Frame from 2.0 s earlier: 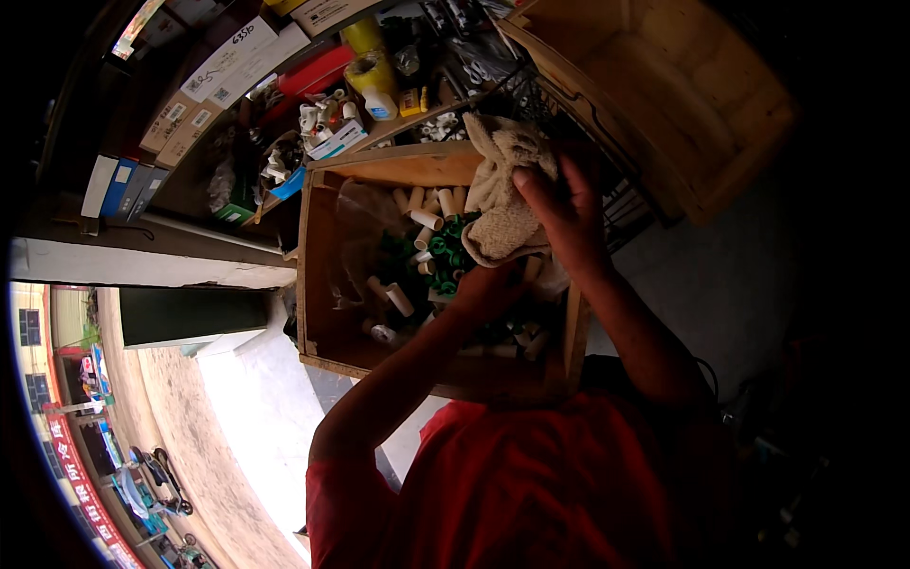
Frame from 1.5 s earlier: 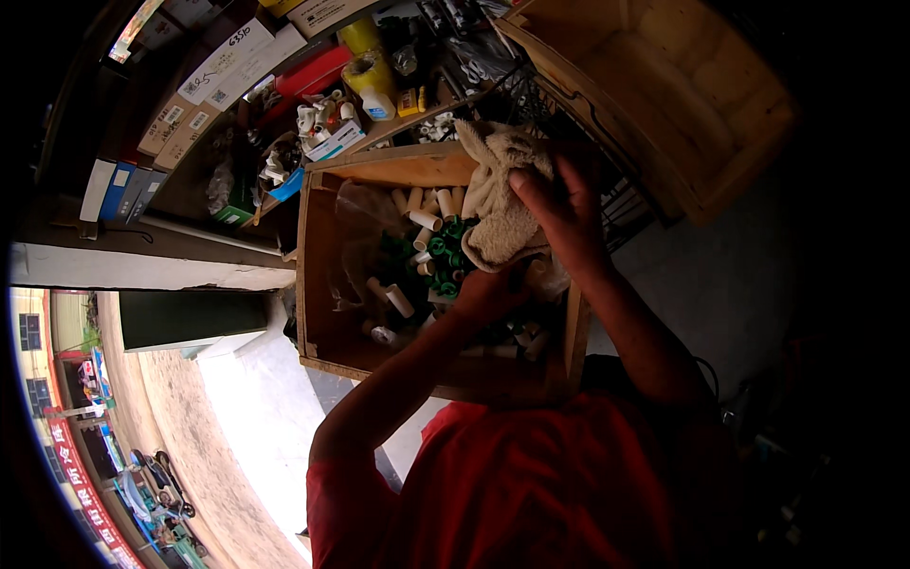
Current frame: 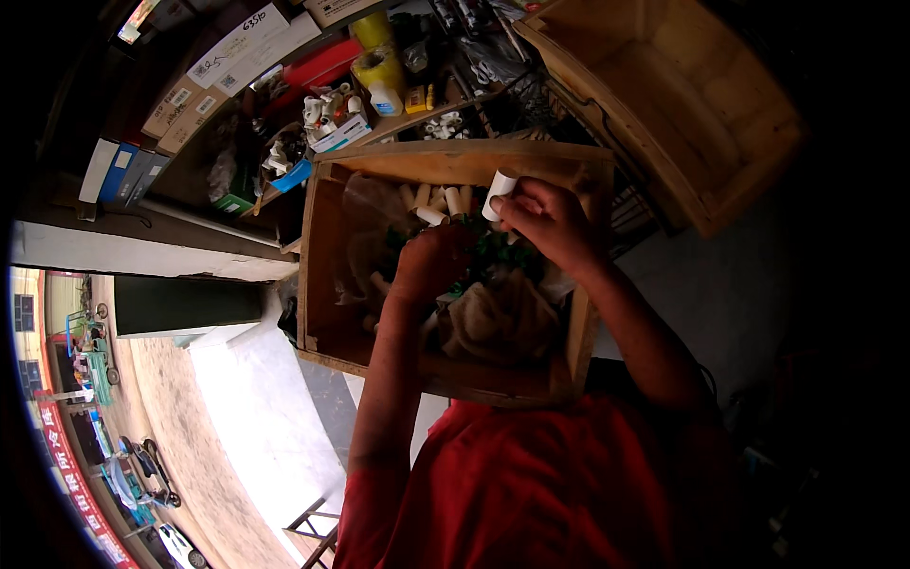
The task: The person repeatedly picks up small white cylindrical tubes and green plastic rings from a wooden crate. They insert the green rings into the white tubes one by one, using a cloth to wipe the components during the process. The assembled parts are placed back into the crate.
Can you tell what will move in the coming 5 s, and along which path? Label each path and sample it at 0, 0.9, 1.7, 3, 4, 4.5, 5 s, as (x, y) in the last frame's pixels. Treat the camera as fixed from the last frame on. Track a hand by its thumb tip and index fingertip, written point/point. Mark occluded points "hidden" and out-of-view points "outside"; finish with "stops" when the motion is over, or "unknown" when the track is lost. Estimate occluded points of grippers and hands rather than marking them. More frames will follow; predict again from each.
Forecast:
white plastic tube: (499, 195) (494, 213) (495, 213) (493, 215) stops
left hand: (470, 262)/(470, 234) (462, 229)/(458, 208) (468, 227)/(461, 200) (476, 238)/(471, 202) (475, 236)/(472, 204) (469, 231)/(464, 196) (475, 232)/(469, 197)
right hand: (496, 203)/(496, 204) (493, 231)/(497, 203) (500, 228)/(495, 201) (497, 223)/(497, 206) (495, 210)/(514, 217) (495, 211)/(501, 199) (500, 202)/(507, 229)

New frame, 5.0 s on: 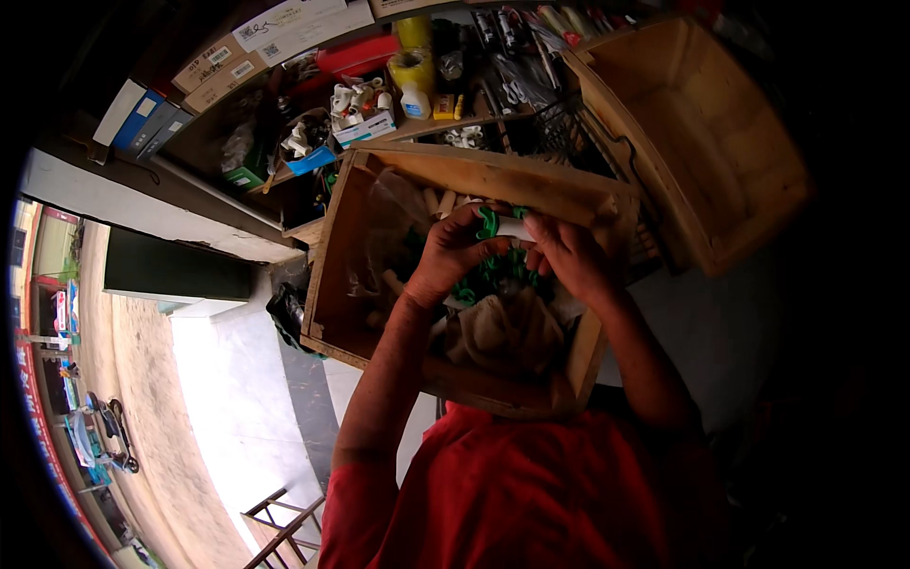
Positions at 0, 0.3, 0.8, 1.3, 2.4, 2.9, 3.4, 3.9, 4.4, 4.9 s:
white plastic tube: (515, 228) (525, 234) hidden hidden (512, 259) (509, 258) hidden hidden hidden (531, 236)
green plastic ring: (488, 222) (493, 223) (506, 229) (506, 231) (513, 233) (513, 230) (510, 234) (526, 226) (541, 226) (549, 213)
left hand: (503, 243)/(501, 209) (508, 242)/(506, 215) (512, 248)/(508, 223) (501, 245)/(499, 220) (519, 255)/(520, 233) (516, 251)/(519, 233) (509, 254)/(506, 234) (530, 243)/(518, 228) (536, 247)/(527, 224) (525, 259)/(524, 241)
right hand: (531, 219)/(529, 246) (525, 227)/(529, 213) (521, 250)/(523, 220) (517, 251)/(521, 217) (532, 229)/(520, 219) (530, 228)/(523, 222) (522, 234)/(519, 227) (524, 234)/(524, 215) (532, 234)/(536, 216) (536, 224)/(544, 208)

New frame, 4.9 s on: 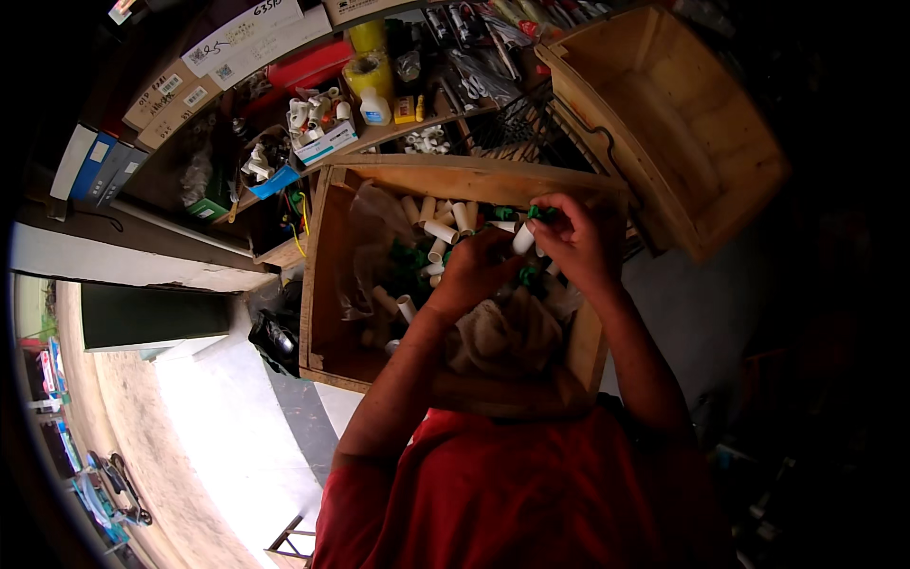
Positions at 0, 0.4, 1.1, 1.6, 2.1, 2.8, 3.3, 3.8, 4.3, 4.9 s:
left hand: (518, 262)/(515, 243) (500, 241)/(496, 228) (485, 229)/(485, 219) (492, 238)/(491, 223) (498, 255)/(498, 234) (479, 225)/(468, 210) (481, 221)/(470, 206) (482, 224)/(475, 204) (477, 217)/(474, 208) (469, 215)/(481, 213)
right hand: (529, 227)/(535, 209) (525, 241)/(533, 221) (552, 257)/(552, 254) (537, 259)/(540, 260) (516, 242)/(514, 235) (527, 262)/(511, 253) (515, 256)/(502, 240) (519, 264)/(510, 239) (520, 276)/(516, 233) (505, 284)/(503, 230)

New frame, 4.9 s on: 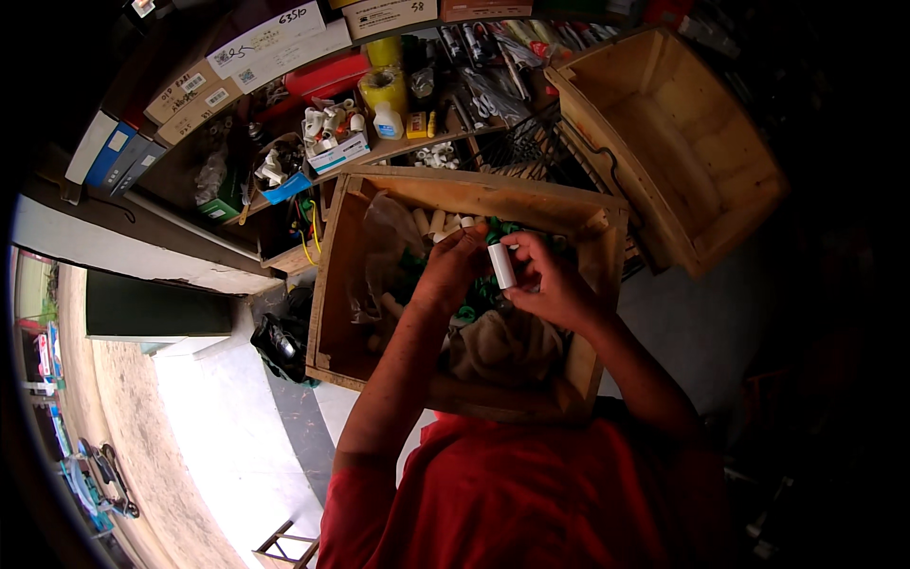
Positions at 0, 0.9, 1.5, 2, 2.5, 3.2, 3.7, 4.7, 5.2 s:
beige cloth: (506, 347) (506, 347) (502, 345) (530, 300) (539, 329) (469, 366) (470, 367) (471, 367) (530, 381)
white plastic tube: (502, 266) (501, 255) (474, 275) (478, 305) hidden hidden hidden hidden hidden
green plastic ring: (486, 236) (488, 224) (478, 236) (504, 273) (435, 336) hidden hidden hidden (510, 439)
left hand: (476, 228)/(487, 227) (485, 225)/(487, 224) (490, 238)/(492, 240) (515, 293)/(520, 274) (452, 355)/(454, 325) (426, 439)/(427, 419) (399, 406)/(391, 387) (400, 413)/(397, 404) (510, 462)/(524, 449)
right hand: (508, 295)/(508, 243) (508, 282)/(508, 241) (527, 315)/(532, 302) (583, 229)/(584, 216) (634, 343)/(616, 325) (536, 445)/(526, 430) (567, 418)/(561, 405) (587, 364)/(583, 352) (651, 335)/(645, 323)

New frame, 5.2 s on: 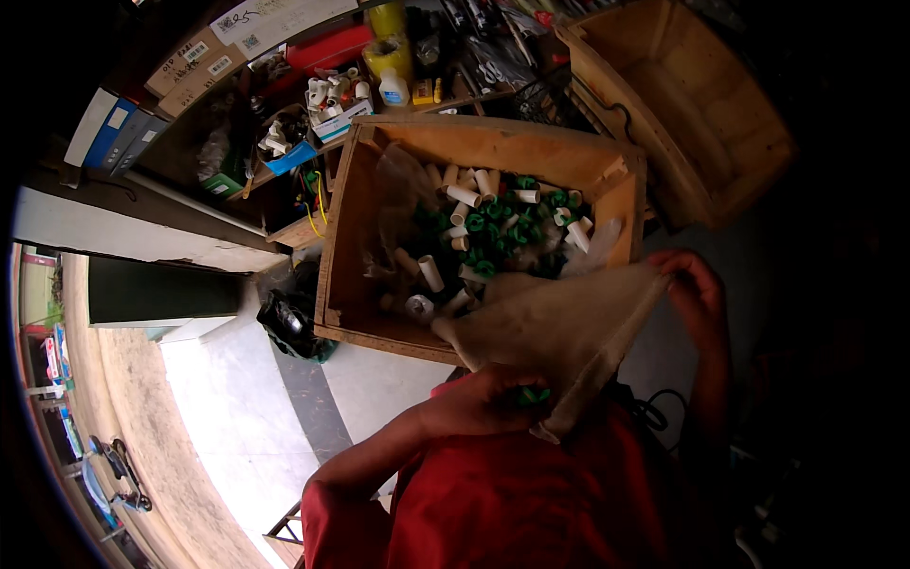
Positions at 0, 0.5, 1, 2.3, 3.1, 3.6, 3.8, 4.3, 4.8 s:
green plastic ring: (533, 395) hidden hidden hidden hidden hidden hidden (543, 227) (519, 220)
left hand: (534, 420)/(549, 406) (471, 380)/(479, 354) (461, 362)/(460, 352) (468, 418)/(471, 406) (479, 416)/(492, 397) (481, 406)/(493, 396) (465, 416)/(476, 407) (561, 232)/(565, 222) (502, 198)/(537, 217)
right hand: (672, 287)/(666, 273) (648, 313)/(642, 313) (624, 358)/(619, 345) (634, 387)/(636, 368) (626, 377)/(625, 359) (621, 374)/(616, 355) (638, 355)/(637, 333) (601, 225)/(589, 203) (533, 217)/(523, 207)

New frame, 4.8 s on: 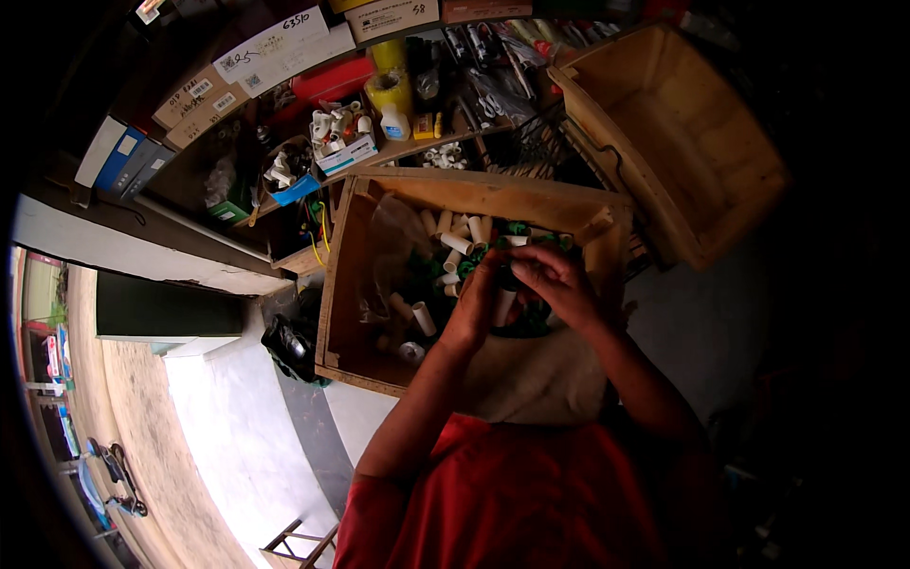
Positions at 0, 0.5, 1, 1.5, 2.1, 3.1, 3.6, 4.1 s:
white plastic tube: (503, 306) (508, 287) (512, 269) (512, 268) (507, 262) (513, 271) (510, 266) hidden
green plastic ring: (505, 270) (511, 264) (521, 259) (520, 260) (518, 252) (529, 265) (524, 257) (522, 257)
left hand: (488, 250)/(523, 266) (516, 290)/(515, 255) (519, 279)/(515, 246) (522, 280)/(509, 264) (521, 273)/(510, 253) (520, 287)/(513, 262) (522, 279)/(518, 260) (501, 256)/(510, 244)
right hand: (518, 268)/(510, 257) (523, 265)/(518, 255) (527, 257)/(525, 247) (523, 260)/(525, 256) (529, 259)/(521, 239) (530, 259)/(536, 267) (534, 251)/(521, 239) (515, 276)/(513, 237)

